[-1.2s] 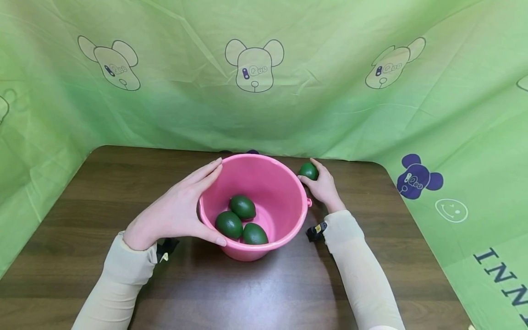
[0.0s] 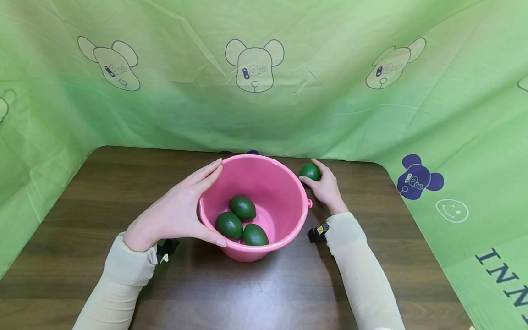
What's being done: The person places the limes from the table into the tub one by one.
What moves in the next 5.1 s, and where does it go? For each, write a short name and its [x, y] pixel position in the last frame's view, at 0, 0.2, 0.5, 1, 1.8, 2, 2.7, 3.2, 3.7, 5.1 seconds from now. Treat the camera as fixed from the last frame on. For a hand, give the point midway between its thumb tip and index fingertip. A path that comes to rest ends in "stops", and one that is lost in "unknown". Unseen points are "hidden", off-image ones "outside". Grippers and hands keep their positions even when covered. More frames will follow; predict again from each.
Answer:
green lime: [310, 173] [311, 173] [311, 173] [311, 174] [311, 170] [311, 169] [311, 166] [312, 165] [311, 164] [312, 159]
right hand: [321, 167] [322, 167] [322, 168] [322, 167] [322, 164] [322, 162] [322, 159] [321, 158] stops

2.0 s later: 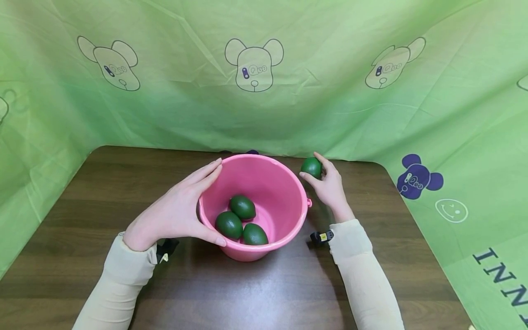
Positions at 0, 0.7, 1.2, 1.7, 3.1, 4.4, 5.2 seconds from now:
green lime: [311, 169] [311, 166] [311, 165] [311, 163] stops

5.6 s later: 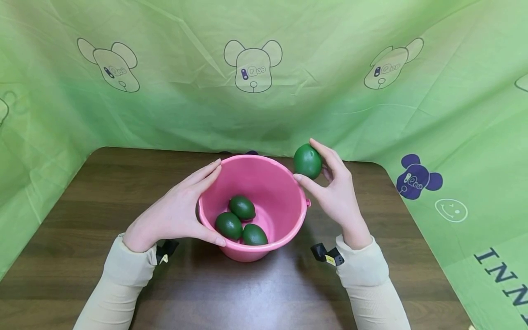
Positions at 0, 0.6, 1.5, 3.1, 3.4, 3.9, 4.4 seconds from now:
green lime: [308, 162] [304, 165] [296, 173] [286, 192] [285, 193] [264, 219] [264, 219]
right hand: [316, 159] [313, 163] [304, 172] [293, 194] stops

